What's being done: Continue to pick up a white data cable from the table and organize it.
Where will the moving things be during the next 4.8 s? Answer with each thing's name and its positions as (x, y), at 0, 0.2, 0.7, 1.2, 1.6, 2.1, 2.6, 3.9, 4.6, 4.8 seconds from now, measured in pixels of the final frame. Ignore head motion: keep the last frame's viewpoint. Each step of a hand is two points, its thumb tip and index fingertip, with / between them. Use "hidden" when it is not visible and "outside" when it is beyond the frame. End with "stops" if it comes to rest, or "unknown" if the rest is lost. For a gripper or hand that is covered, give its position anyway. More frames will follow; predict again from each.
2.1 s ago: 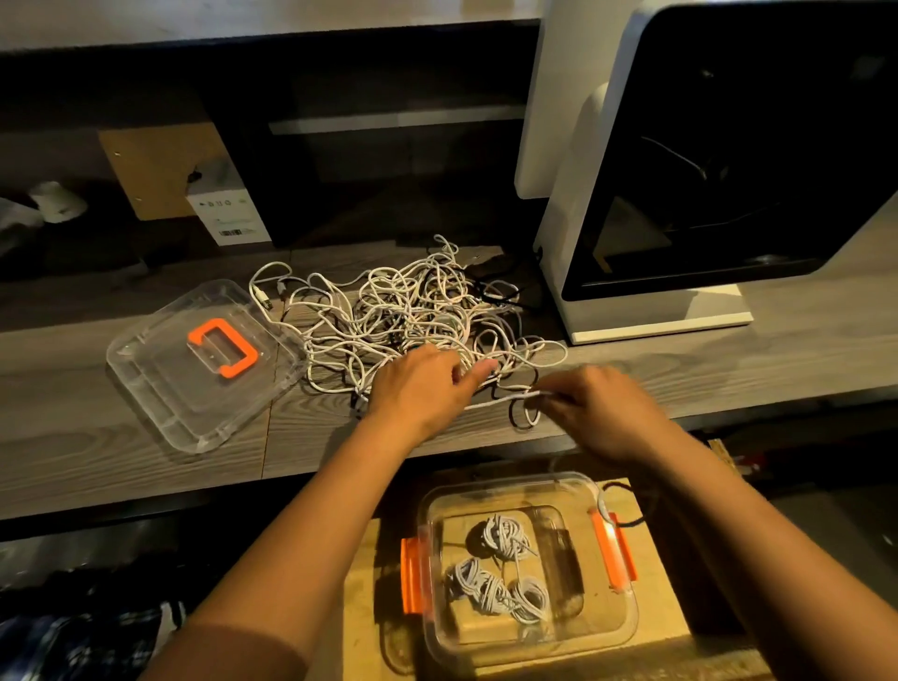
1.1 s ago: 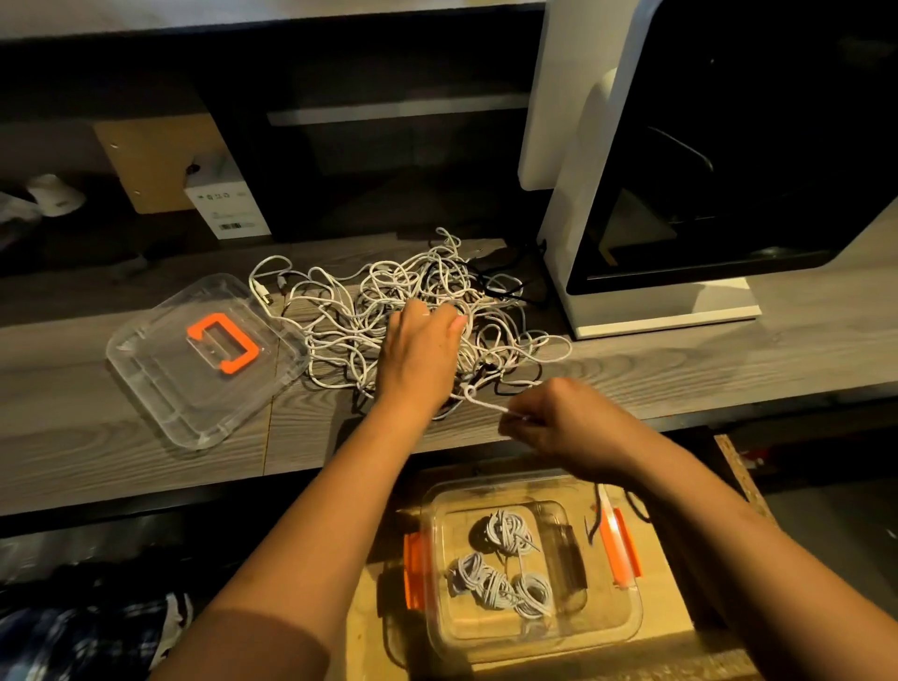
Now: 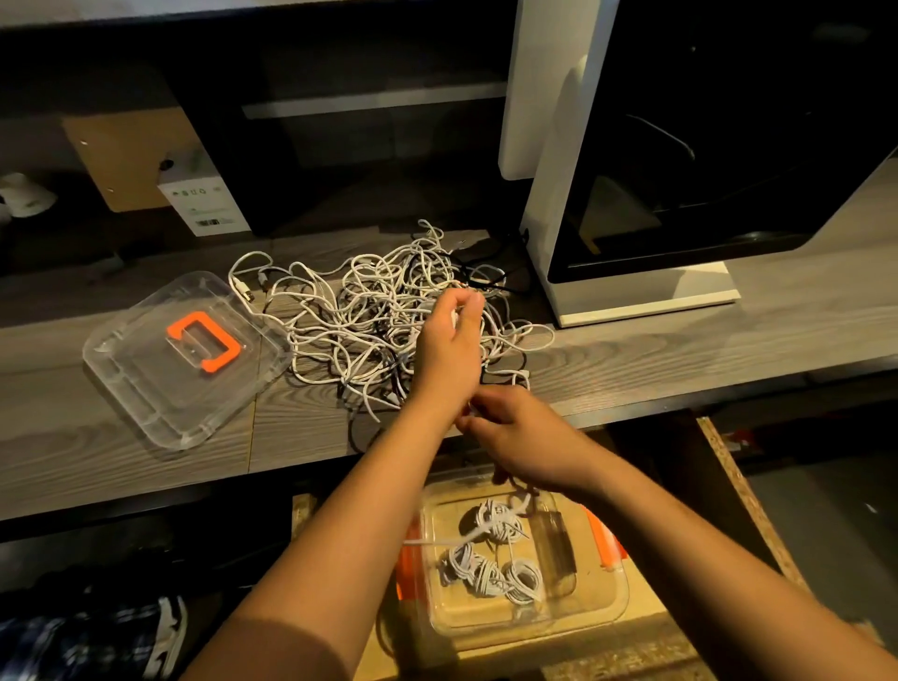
white data cable: (464, 410) (500, 393) (513, 371) (527, 379) (551, 389) (464, 347) (490, 381) (443, 355) (494, 396) (532, 432)
left hand: (475, 291)/(488, 303) (503, 319)/(503, 316) (532, 354)/(530, 354) (526, 370)/(539, 372) (547, 377)/(556, 396) (452, 320)/(446, 339) (475, 361)/(483, 386) (426, 350)/(442, 351) (475, 396)/(478, 376) (507, 417)/(520, 419)
right hand: (456, 411)/(449, 425) (481, 400)/(474, 384) (509, 357)/(514, 367) (524, 357)/(523, 371) (534, 367)/(536, 384) (492, 398)/(485, 402) (508, 383)/(495, 367) (477, 400)/(458, 376) (499, 363)/(502, 396) (513, 336)/(502, 364)

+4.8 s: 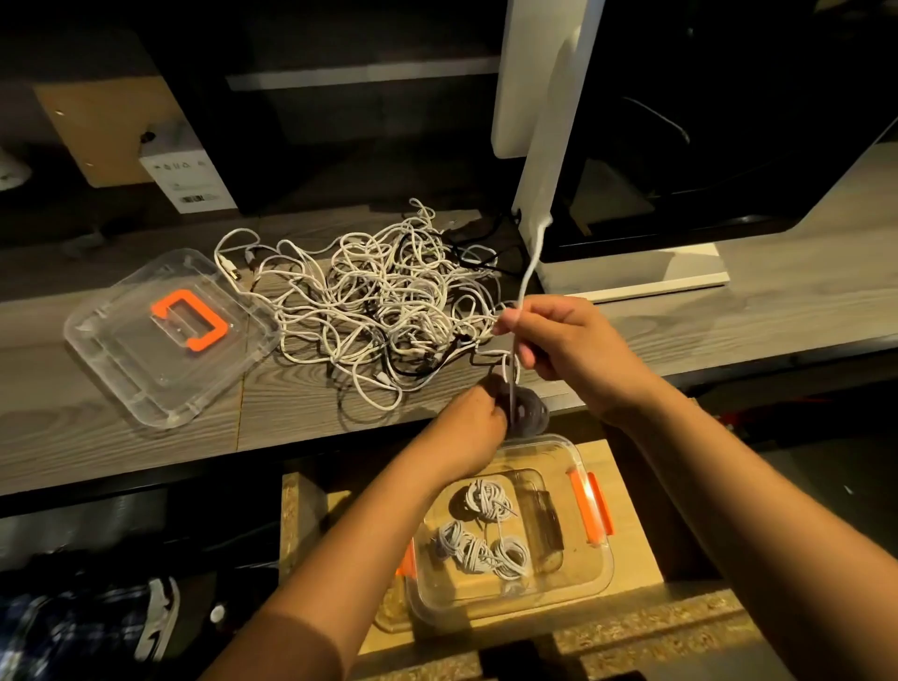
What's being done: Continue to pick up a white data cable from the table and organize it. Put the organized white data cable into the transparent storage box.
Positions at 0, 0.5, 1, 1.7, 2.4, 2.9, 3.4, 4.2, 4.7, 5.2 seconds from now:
white data cable: (521, 409) (510, 375) (484, 354) (480, 368) (491, 375) (495, 384) (508, 407) (518, 435) (487, 483) (484, 501)
left hand: (497, 395)/(509, 397) (504, 367)/(529, 358) (465, 349)/(478, 342) (458, 372)/(465, 357) (472, 390)/(480, 375) (479, 390)/(490, 384) (487, 400)/(494, 404) (505, 435)/(523, 438) (470, 468)/(483, 454) (468, 498)/(466, 471)
right hand: (502, 312)/(491, 341) (511, 345)/(500, 354) (519, 370)/(508, 365) (504, 360)/(510, 418) (490, 381)/(495, 424) (475, 386)/(496, 362) (495, 375)/(500, 363) (492, 401)/(491, 422) (504, 480)/(500, 470) (523, 479)/(516, 467)

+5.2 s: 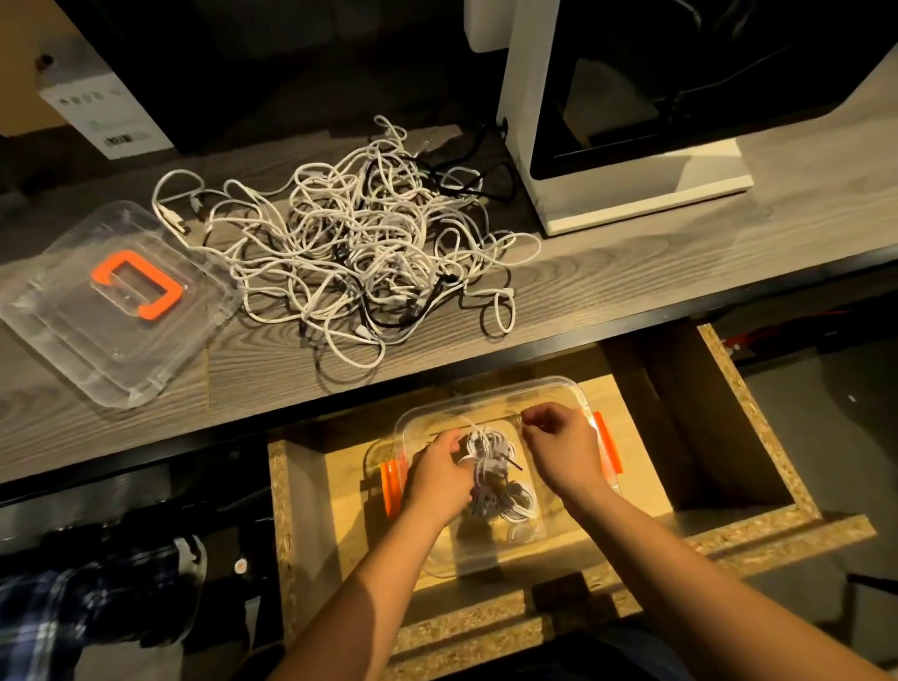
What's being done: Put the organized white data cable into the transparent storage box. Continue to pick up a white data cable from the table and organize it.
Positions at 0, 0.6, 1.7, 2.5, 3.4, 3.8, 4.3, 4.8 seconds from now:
white data cable: (485, 452) (483, 482) stops
white data cable: (502, 309) (502, 309) (538, 311) (614, 274) (560, 307) (566, 272) (610, 303) (671, 311)
left hand: (467, 453)/(464, 424) (476, 349)/(471, 274) (499, 307)/(503, 265) (497, 279)/(474, 255) (484, 266)/(484, 240) (472, 308)/(493, 262) (533, 364)/(543, 262) (424, 312)/(457, 268)
right hand: (524, 428)/(516, 416) (498, 349)/(497, 347) (536, 286)/(505, 301) (570, 266)/(590, 302) (530, 307)/(534, 284) (559, 274)/(564, 303) (592, 307)/(583, 333) (664, 260)/(648, 280)

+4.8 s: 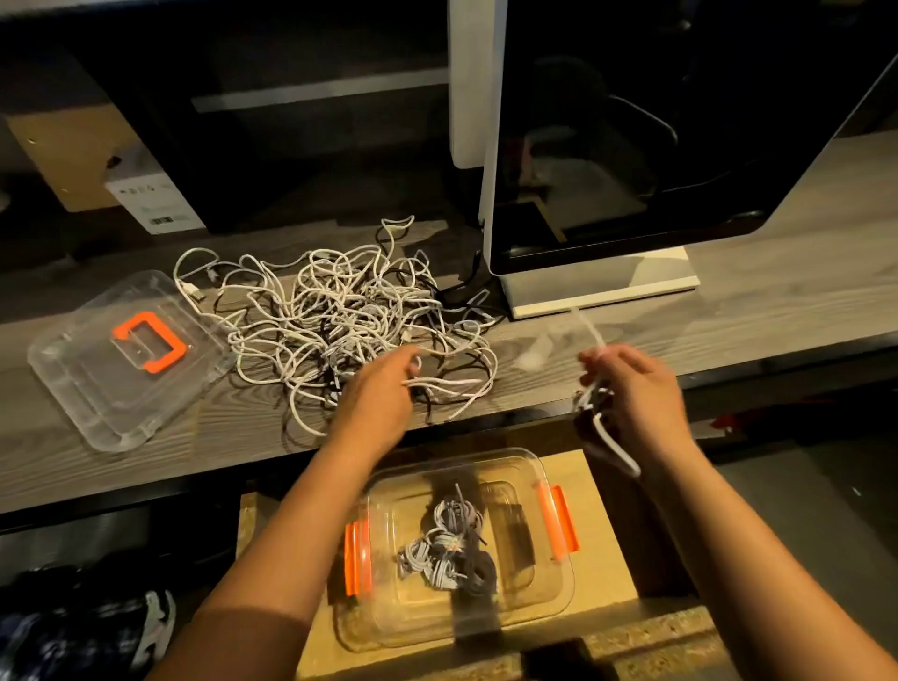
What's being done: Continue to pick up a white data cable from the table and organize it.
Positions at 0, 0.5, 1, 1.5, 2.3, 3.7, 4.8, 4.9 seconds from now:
white data cable: (591, 395) (561, 393) (545, 378) (496, 376) (458, 393) (486, 370) (443, 421) (447, 417)
left hand: (390, 380)/(423, 343) (425, 390)/(433, 337) (477, 382)/(452, 398) (461, 375)/(494, 351) (437, 340)/(417, 346) (475, 396)/(445, 378) (442, 339)/(452, 345) (433, 345)/(443, 357)
right hand: (589, 350)/(574, 366) (545, 361)/(532, 381) (546, 381)/(544, 401) (514, 399)/(513, 407) (466, 392)/(467, 398) (508, 357)/(501, 347) (456, 440)/(478, 460) (472, 421)/(476, 434)

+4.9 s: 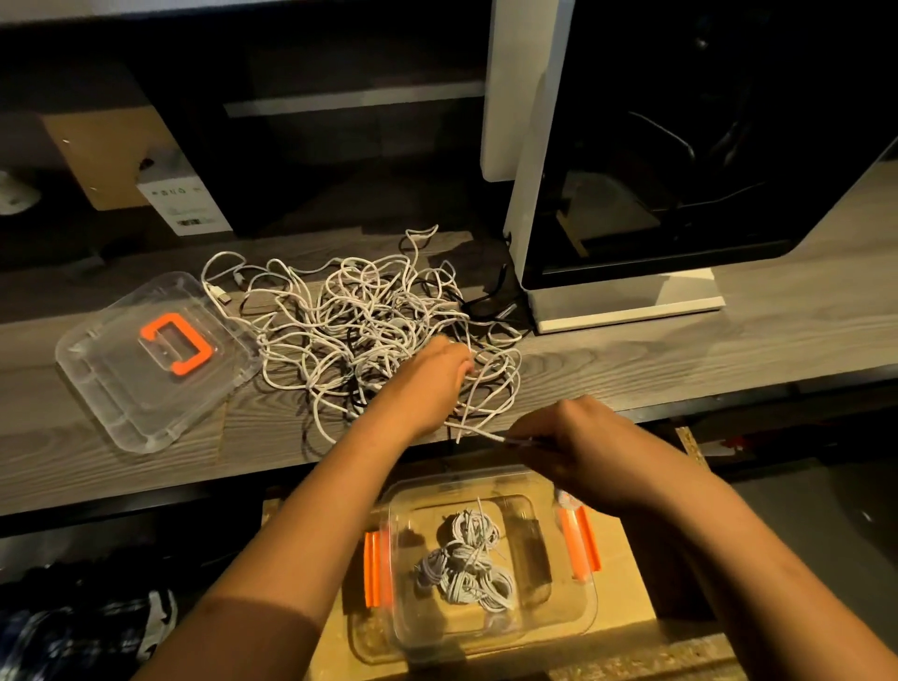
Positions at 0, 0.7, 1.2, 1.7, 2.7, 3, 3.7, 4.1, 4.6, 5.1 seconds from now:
white data cable: (480, 433) (514, 388) (463, 405) (531, 412) (500, 416) (509, 416) (508, 423) (536, 399) (478, 396) (526, 394)
left hand: (465, 359)/(473, 370) (508, 421)/(531, 405) (471, 296)/(486, 304) (518, 403)/(490, 382) (516, 360)/(494, 322) (523, 363)/(515, 342) (517, 404)/(511, 426) (529, 374)/(535, 400) (473, 384)/(465, 391) (509, 371)/(524, 391)
right hand: (510, 439)/(513, 451) (551, 340)/(542, 344) (447, 428)/(452, 445) (525, 398)/(526, 403) (480, 423)/(481, 398) (476, 427)/(479, 395) (534, 434)/(525, 439) (518, 385)/(514, 400) (477, 397)/(480, 406) (504, 351)/(502, 370)

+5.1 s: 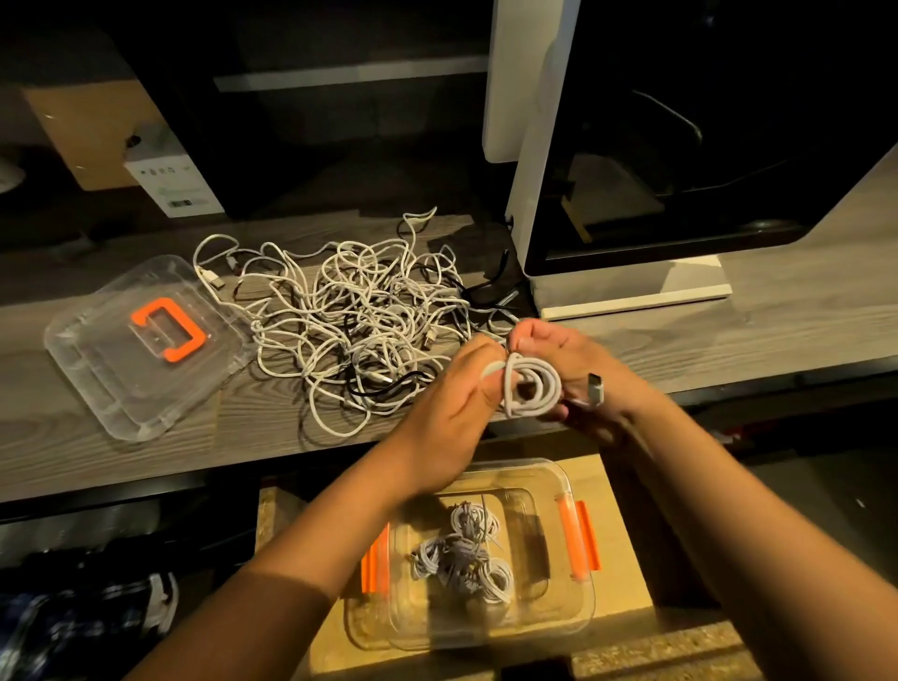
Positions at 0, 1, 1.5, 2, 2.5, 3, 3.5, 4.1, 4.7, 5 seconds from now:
white data cable: (529, 386) (469, 392) (469, 391) (487, 412) (500, 440) (482, 474) (467, 525) (489, 469) (476, 442) (471, 431)
left hand: (513, 362)/(527, 383) (459, 386)/(460, 394) (456, 393)/(456, 399) (484, 413)/(483, 414) (498, 426)/(506, 434) (468, 459)/(474, 483) (463, 510)/(465, 497) (476, 483)/(485, 444) (498, 481)/(470, 382) (487, 463)/(456, 392)
right hand: (507, 341)/(505, 360) (471, 396)/(498, 449) (475, 395)/(461, 434) (488, 420)/(469, 385) (490, 397)/(487, 389) (501, 438)/(488, 440) (480, 525)/(480, 521) (486, 469)/(487, 469) (477, 449)/(473, 415) (476, 434)/(470, 400)

